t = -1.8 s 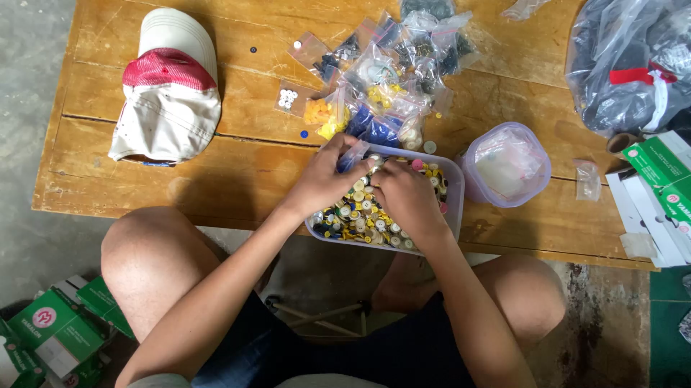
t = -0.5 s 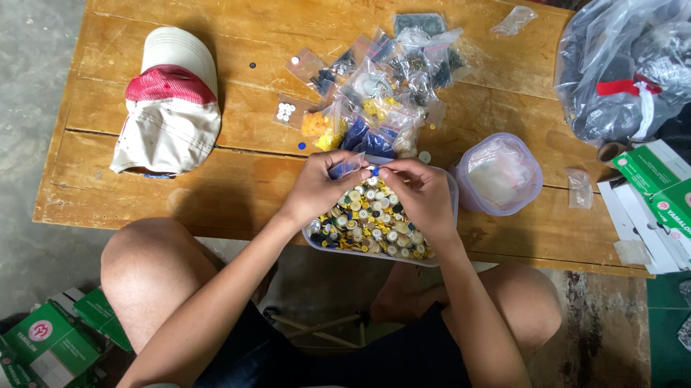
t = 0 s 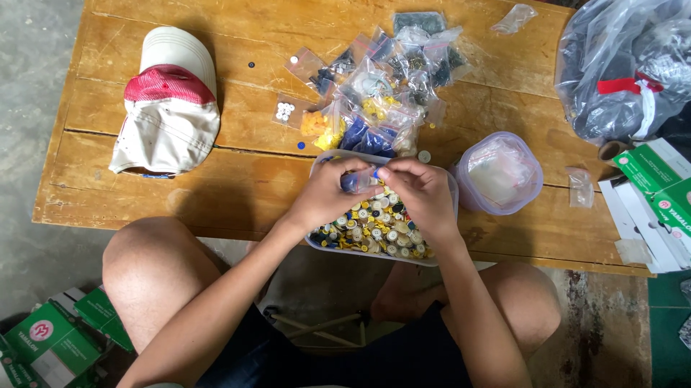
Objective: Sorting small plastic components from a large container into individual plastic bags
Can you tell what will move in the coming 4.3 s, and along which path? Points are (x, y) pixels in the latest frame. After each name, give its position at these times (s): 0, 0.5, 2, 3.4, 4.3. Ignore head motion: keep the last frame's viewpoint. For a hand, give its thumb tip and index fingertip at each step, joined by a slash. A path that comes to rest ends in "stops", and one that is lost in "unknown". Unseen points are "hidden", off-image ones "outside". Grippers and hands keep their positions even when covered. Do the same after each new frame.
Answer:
small clear zip bag of blue buttons: (357, 180) (356, 170) (334, 157) (341, 162) (362, 183)
left hand: (380, 190)/(378, 176) (377, 172)/(378, 172) (341, 149)/(344, 141) (357, 167)/(361, 157) (378, 191)/(367, 180)
right hand: (383, 173)/(382, 170) (394, 164)/(383, 156) (368, 193)/(364, 186) (388, 175)/(377, 168) (390, 179)/(372, 166)

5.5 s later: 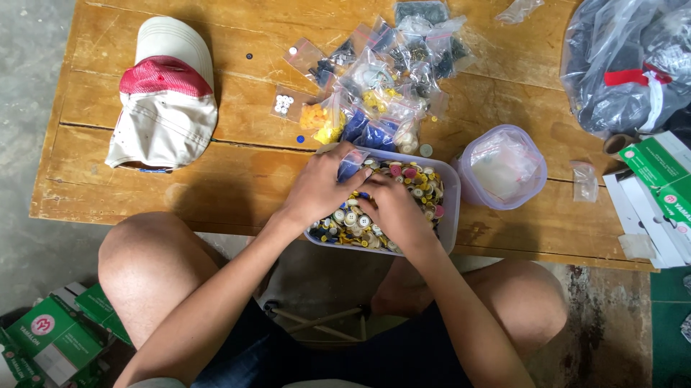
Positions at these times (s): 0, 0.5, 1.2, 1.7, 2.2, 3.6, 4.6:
small clear zip bag of blue buttons: (350, 165) (350, 168) (348, 164) (350, 166) (353, 172) (358, 185) (351, 172)
left hand: (366, 172)/(360, 161) (364, 172)/(365, 168) (367, 169)/(368, 167) (367, 171)/(367, 168) (371, 178)/(375, 167) (380, 197)/(366, 187) (379, 177)/(370, 176)
right hand: (358, 197)/(355, 190) (369, 184)/(368, 172) (373, 183)/(374, 171) (372, 183)/(375, 173) (384, 172)/(383, 163) (379, 181)/(365, 162) (396, 166)/(392, 145)

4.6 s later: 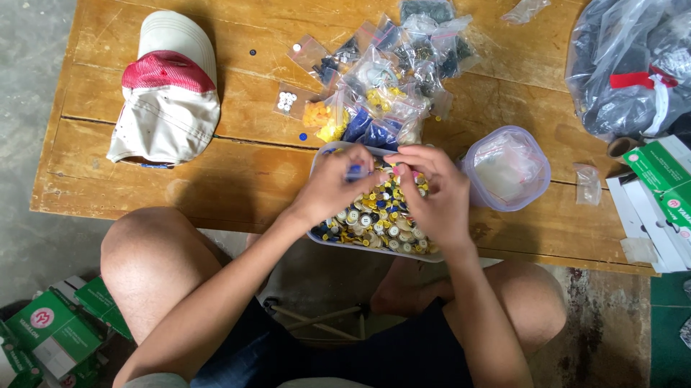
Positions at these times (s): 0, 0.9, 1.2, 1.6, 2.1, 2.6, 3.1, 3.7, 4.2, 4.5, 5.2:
small clear zip bag of blue buttons: (355, 170) (368, 197) (368, 193) (362, 184) (353, 172) (350, 170) (357, 182) (360, 182) (353, 181) (346, 167) (331, 159)
left hand: (383, 176)/(374, 174) (361, 201)/(376, 199) (357, 195)/(370, 192) (358, 190)/(369, 187) (378, 177)/(381, 169) (379, 179)/(381, 166) (382, 193)/(380, 181) (384, 190)/(378, 184) (358, 194)/(357, 191) (363, 170)/(362, 179) (339, 132)/(330, 127)
right hand: (401, 164)/(398, 143) (403, 198)/(393, 198) (395, 209)/(392, 205) (396, 195)/(396, 191) (392, 187)/(389, 176) (385, 184)/(386, 171) (384, 178)/(385, 167) (376, 180)/(364, 168) (390, 202)/(383, 194) (389, 193)/(378, 177) (338, 205)/(342, 177)

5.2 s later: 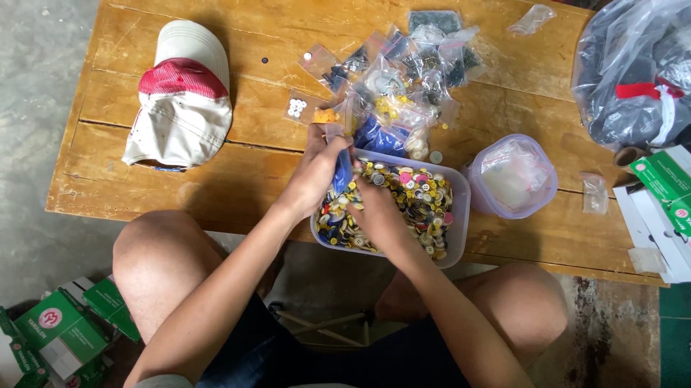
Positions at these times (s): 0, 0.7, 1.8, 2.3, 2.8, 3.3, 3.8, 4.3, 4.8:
small clear zip bag of blue buttons: (341, 164) (344, 148) (345, 158) (366, 195) (366, 196) (363, 191) (363, 194) (359, 186) (358, 182)
left hand: (350, 138)/(341, 132) (341, 132)/(353, 130) (346, 133)/(353, 139) (362, 202)/(367, 195) (357, 207)/(367, 193) (359, 196)/(370, 186) (354, 204)/(361, 198) (359, 191)/(366, 188) (364, 189)/(369, 191)
right hand: (346, 209)/(350, 182) (418, 194)/(397, 179) (408, 190)/(387, 171) (379, 214)/(375, 197) (378, 210)/(377, 204) (386, 199)/(381, 193) (385, 202)/(382, 194) (375, 211)/(370, 202) (372, 213)/(371, 209)

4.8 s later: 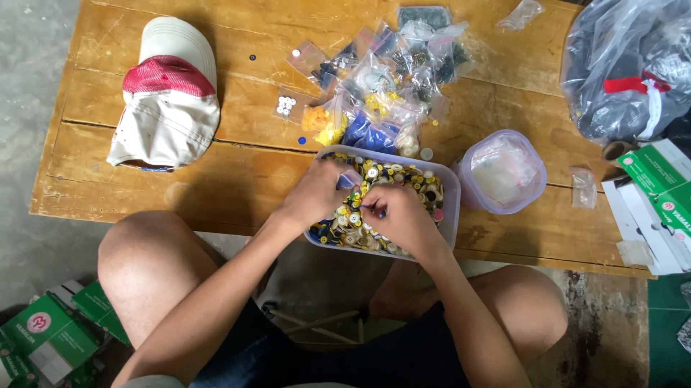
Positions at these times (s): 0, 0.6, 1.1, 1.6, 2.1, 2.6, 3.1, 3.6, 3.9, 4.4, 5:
small clear zip bag of blue buttons: (348, 180) (345, 170) (365, 190) (365, 195) (350, 189) (324, 172) (333, 175) (326, 168) (322, 161) (327, 161) (348, 171)
small blue button: (368, 194) (376, 181) (373, 179) hidden hidden hidden hidden hidden hidden hidden hidden
small blue button: hidden hidden hidden hidden hidden hidden hidden (387, 207) (388, 206) (391, 205) (386, 185)
left hand: (354, 187)/(359, 189) (368, 180)/(369, 172) (383, 193)/(376, 186) (383, 201)/(389, 188) (366, 195)/(368, 201) (312, 155)/(341, 164) (335, 164)/(346, 159) (334, 152)/(343, 149) (346, 162)/(344, 161) (347, 159)/(350, 161) (359, 167)/(369, 165)
right hand: (362, 211)/(362, 207) (373, 188)/(374, 176) (380, 180)/(375, 170) (371, 198)/(368, 187) (411, 190)/(403, 184) (392, 211)/(392, 205) (391, 211)/(387, 209) (386, 211)/(379, 202) (385, 208)/(383, 203) (386, 207)/(383, 200) (391, 188)/(390, 179)

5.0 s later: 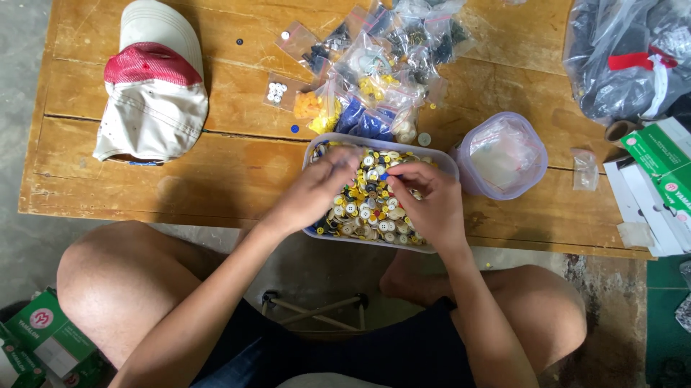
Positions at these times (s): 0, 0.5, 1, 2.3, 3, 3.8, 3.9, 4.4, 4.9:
small clear zip bag of blue buttons: (343, 164) (357, 189) (332, 153) (305, 144) (304, 145) (313, 144) (313, 145) (295, 152) (318, 150)
left hand: (355, 160)/(365, 156) (374, 201)/(377, 172) (331, 133)/(345, 131) (298, 117)/(337, 117) (298, 116)/(332, 114) (310, 113)/(341, 136) (311, 115)/(342, 138) (292, 122)/(322, 138) (320, 122)/(348, 128)
right hand: (388, 179)/(388, 170) (391, 190)/(374, 179) (382, 182)/(374, 176) (361, 185)/(353, 173) (314, 213)/(310, 194) (319, 204)/(318, 193) (319, 204)/(318, 198) (328, 201)/(327, 198) (313, 204)/(312, 202)

